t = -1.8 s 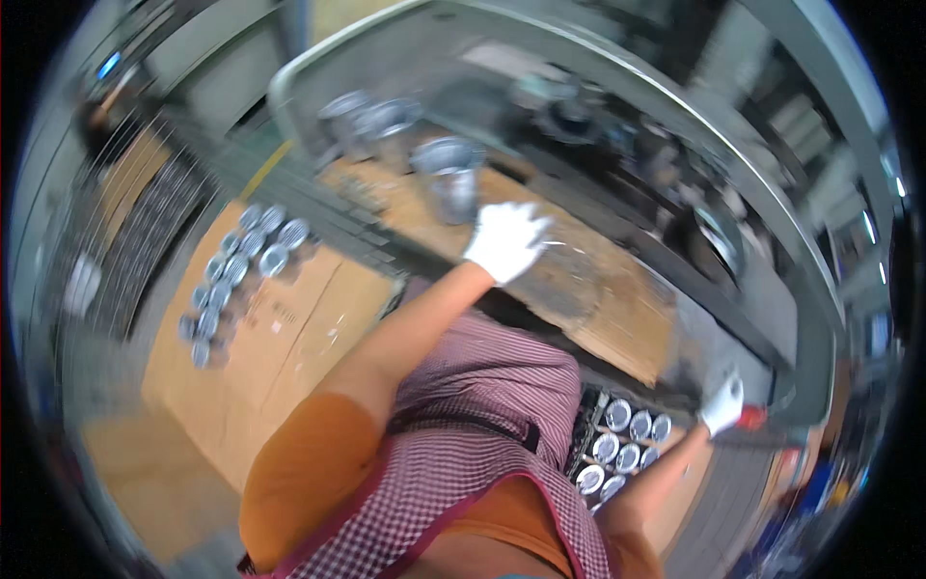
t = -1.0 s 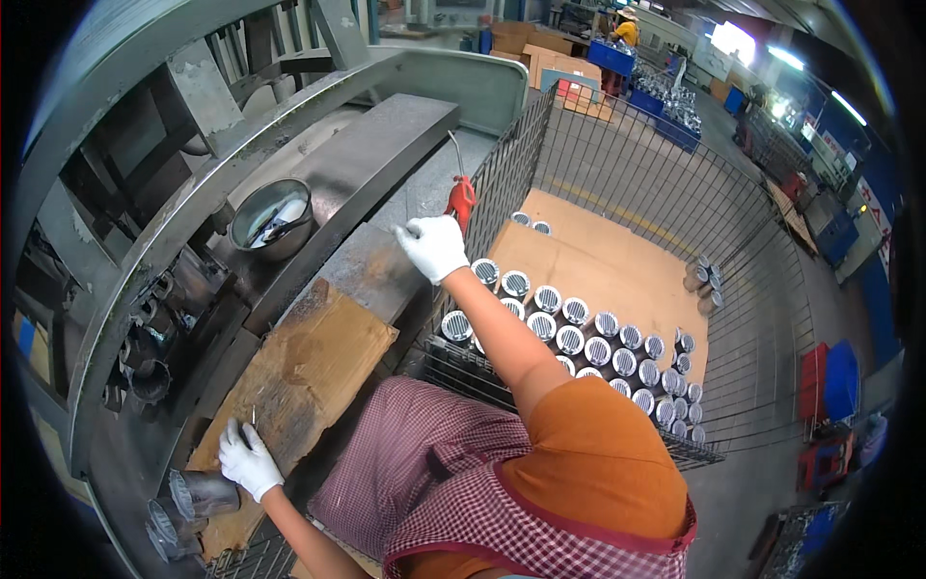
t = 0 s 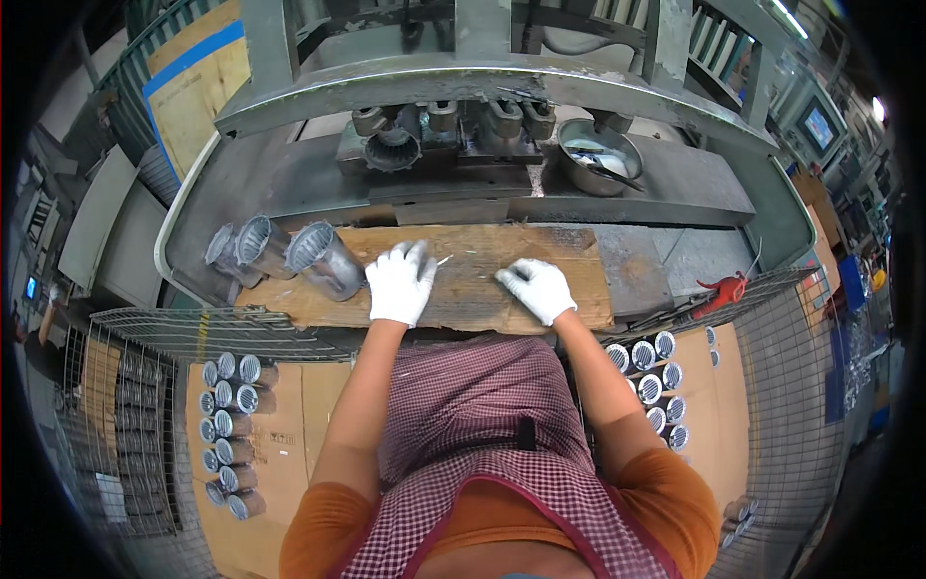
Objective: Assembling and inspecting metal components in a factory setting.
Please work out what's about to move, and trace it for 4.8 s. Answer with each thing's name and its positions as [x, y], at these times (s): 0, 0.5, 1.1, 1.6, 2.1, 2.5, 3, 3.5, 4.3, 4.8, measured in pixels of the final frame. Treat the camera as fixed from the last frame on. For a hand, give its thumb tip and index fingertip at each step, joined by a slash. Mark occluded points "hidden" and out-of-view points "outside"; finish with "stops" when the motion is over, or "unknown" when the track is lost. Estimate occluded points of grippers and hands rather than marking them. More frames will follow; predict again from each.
finned cylindrical metal housing: [499, 135] [499, 135] [503, 130] [471, 254] [477, 256] [477, 256] [477, 256] [477, 256] [482, 240] [544, 258]
finned cylindrical metal housing: [392, 145] [392, 145] [392, 145] [360, 132] [457, 117] [456, 129] stops
finned cylindrical metal housing: [326, 261] [326, 261] [326, 261] [326, 261] [326, 261] [326, 261] [331, 249] [347, 139] [348, 148] [348, 148]
red air blow gun: [725, 292] [725, 292] [725, 292] [725, 292] [725, 292] [725, 292] [725, 292] [725, 292] [730, 288] [602, 323]
left hand: [432, 264]/[424, 247] [431, 264]/[425, 264] [431, 262]/[426, 253] [392, 136]/[376, 146] [465, 141]/[457, 129] [361, 141]/[342, 160] [315, 217]/[320, 215] [376, 141]/[357, 144] [500, 261]/[471, 219] [547, 287]/[561, 250]
right hand: [499, 278]/[513, 274] [507, 269]/[515, 270] [494, 112]/[505, 107] [460, 272]/[469, 257] [454, 177]/[481, 174] [454, 161]/[475, 155] [531, 192]/[542, 190] [684, 256]/[687, 264] [716, 274]/[733, 273] [574, 331]/[592, 313]

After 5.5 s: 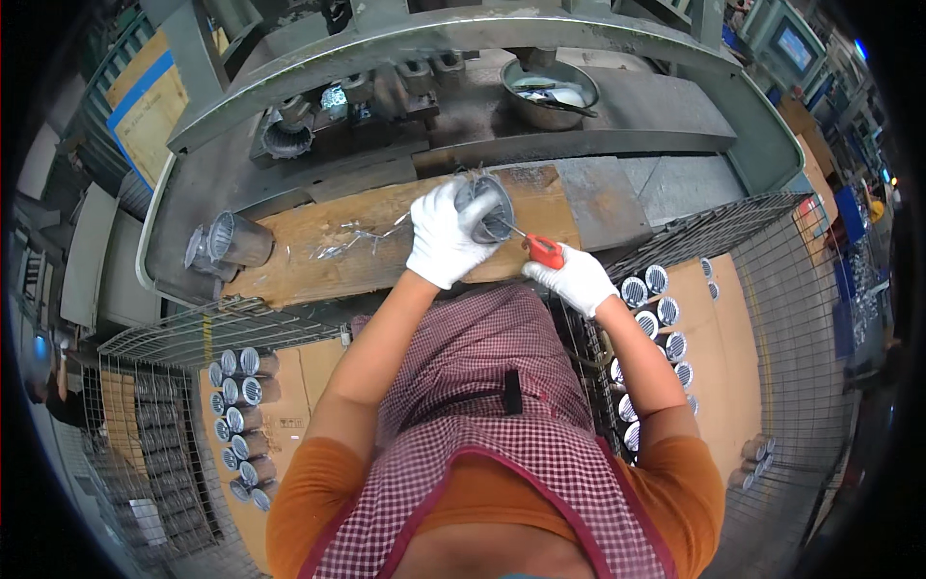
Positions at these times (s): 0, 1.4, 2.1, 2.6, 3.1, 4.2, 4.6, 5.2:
finned cylindrical metal housing: [485, 210] [411, 212] [411, 212] [411, 212] [411, 212] [517, 299] [599, 319] [711, 470]
red air blow gun: [546, 253] [709, 214] stops
dark-handled brush: [564, 106] [564, 106] [564, 114] [465, 106] [517, 40] [564, 105] stops
left hand: [498, 232]/[494, 196] [369, 225]/[346, 205] [363, 219]/[355, 207] [369, 220]/[365, 210] [372, 220]/[367, 209] [501, 357]/[474, 313] [540, 362]/[517, 277] [455, 311]/[447, 279]
right hand: [527, 268]/[539, 257] [702, 209]/[732, 215] [566, 136]/[574, 124] [481, 128]/[485, 110] [511, 43]/[509, 37] [577, 259]/[544, 238] [635, 316]/[605, 305] [713, 467]/[722, 488]

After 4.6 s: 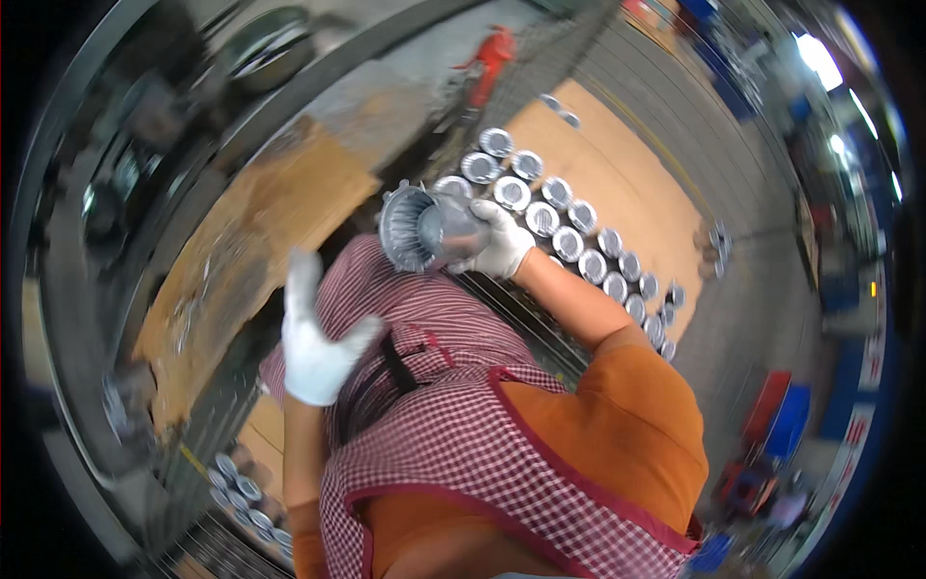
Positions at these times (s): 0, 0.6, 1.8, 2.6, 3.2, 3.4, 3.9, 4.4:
finned cylindrical metal housing: [430, 229] [673, 284] [703, 298] hidden hidden hidden hidden hidden
finned cylindrical metal housing: [130, 394] [130, 394] [130, 394] [126, 383] [164, 292] [174, 295] [174, 295] [155, 312]
left hand: [381, 320]/[305, 254] [302, 310]/[278, 286] [317, 297]/[299, 281] [122, 364]/[130, 374] [171, 285]/[144, 289] [143, 320]/[138, 324] [152, 319]/[137, 319] [157, 300]/[141, 306]
right hand: [473, 199]/[438, 205] [673, 282]/[695, 295] [513, 168]/[521, 139] [429, 46]/[438, 49] [434, 38]/[448, 36] [434, 40]/[447, 44] [432, 45]/[443, 52] [426, 50]/[436, 60]

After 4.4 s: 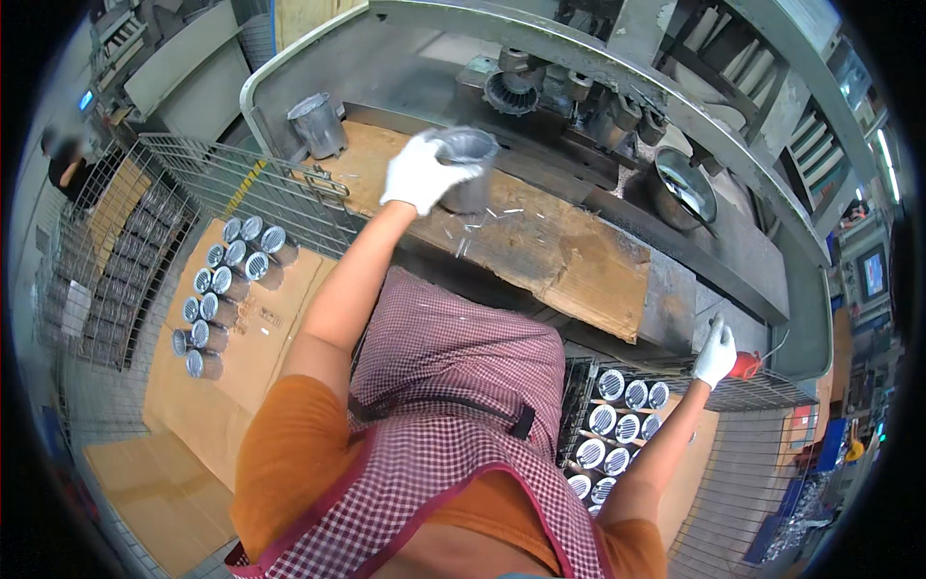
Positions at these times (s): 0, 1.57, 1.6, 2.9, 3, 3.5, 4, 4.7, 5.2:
finned cylindrical metal housing: [464, 168] [381, 127] [383, 128] [390, 137] stops
red air blow gun: [744, 365] [596, 360] [605, 356] [712, 419] [702, 413] [702, 419] [703, 461] [736, 362] [740, 363]
left hand: [478, 169]/[451, 144] [381, 120]/[355, 114] [386, 122]/[360, 114] [448, 123]/[439, 98] [473, 129]/[464, 102] [494, 119]/[489, 87] [486, 194]/[464, 186] [460, 187]/[451, 181] [465, 194]/[455, 181]
right hand: [720, 316]/[712, 323] [570, 359]/[587, 343] [578, 357]/[595, 340] [724, 445]/[671, 442] [710, 440]/[657, 423] [704, 453]/[669, 434] [680, 474]/[672, 456] [727, 343]/[749, 343] [709, 313]/[703, 337]

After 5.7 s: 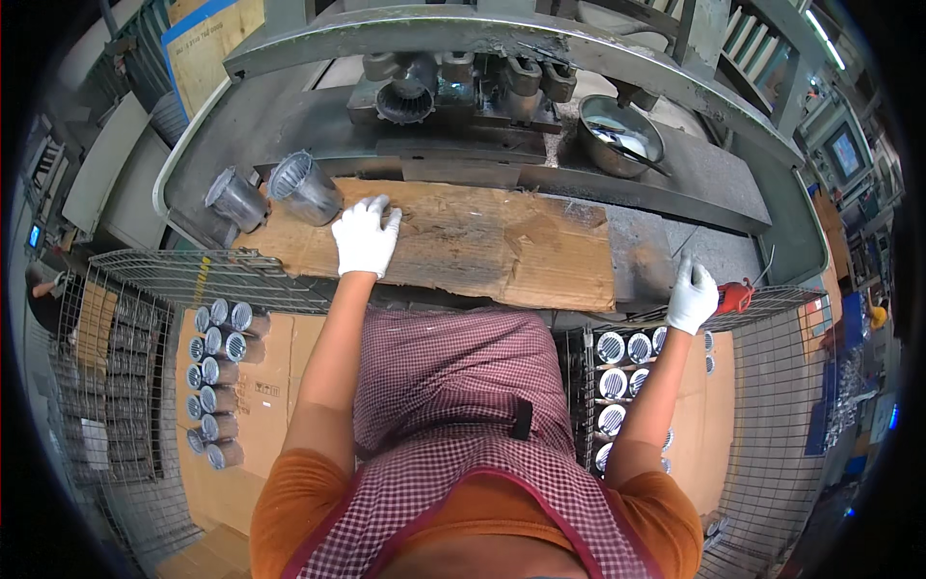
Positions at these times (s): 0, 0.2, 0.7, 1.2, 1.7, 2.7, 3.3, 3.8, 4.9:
finned cylindrical metal housing: [519, 96] [519, 96] [519, 96] [519, 96] [525, 101] [475, 220] stops
finned cylindrical metal housing: [407, 94] [407, 94] [407, 94] [407, 94] [407, 94] [468, 76] [474, 87] stops
finned cylindrical metal housing: [305, 188] [305, 188] [305, 188] [305, 188] [305, 188] [305, 188] [314, 192] [338, 107] [356, 99]
left hand: [396, 213]/[383, 201] [393, 208]/[374, 188] [396, 215]/[384, 211] [402, 216]/[390, 209] [397, 208]/[388, 200] [483, 100]/[470, 88] [344, 153]/[313, 177] [312, 101]/[324, 87] [482, 237]/[422, 170]
right hand: [686, 253]/[687, 274] [685, 253]/[688, 277] [686, 253]/[688, 278] [617, 190]/[623, 169] [520, 88]/[529, 86] [465, 123]/[493, 120] [478, 116]/[498, 119] [625, 263]/[629, 256] [741, 278]/[753, 285]

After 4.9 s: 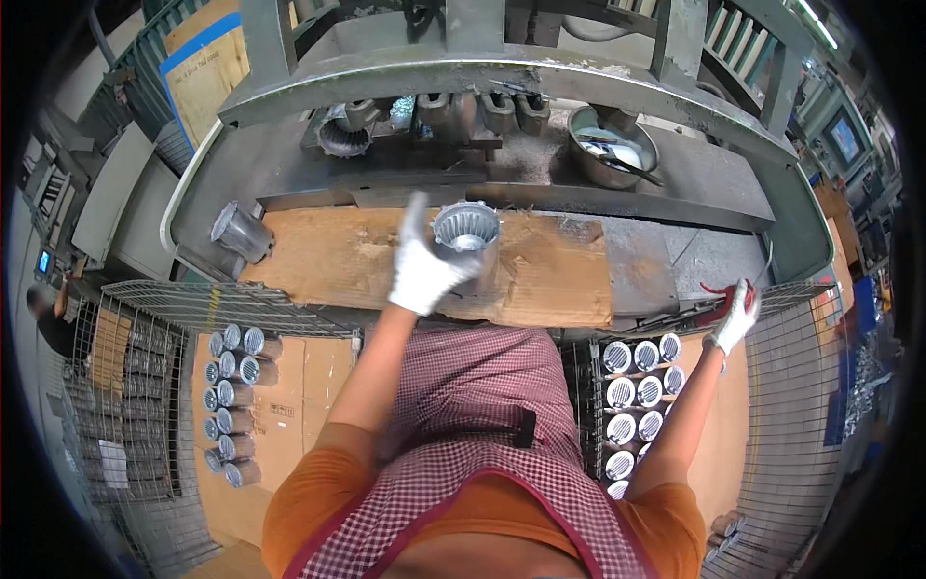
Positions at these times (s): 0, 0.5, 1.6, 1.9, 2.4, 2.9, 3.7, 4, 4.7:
finned cylindrical metal housing: [467, 243] [539, 260] [522, 262] [520, 264] [517, 262] [463, 244] [456, 243] stops
red air blow gun: [735, 300] [605, 348] [569, 317] [565, 312] [561, 315] [760, 290] [732, 302] stops
dark-handled brush: [629, 166] [629, 166] [629, 166] [629, 166] [629, 166] [629, 166] [626, 160] [507, 103] [613, 113]
left hand: [477, 260]/[416, 197] [546, 289]/[565, 245] [525, 290]/[530, 247] [523, 292]/[528, 247] [522, 292]/[520, 247] [482, 288]/[450, 239] [390, 231]/[378, 215] [404, 233]/[391, 215] [469, 266]/[440, 220]
right hand: [743, 281]/[756, 286] [590, 331]/[588, 347] [538, 312]/[542, 332] [534, 314]/[540, 328] [530, 314]/[537, 328] [777, 263]/[771, 260] [623, 174]/[632, 163] [535, 132]/[539, 111] [627, 124]/[629, 121]

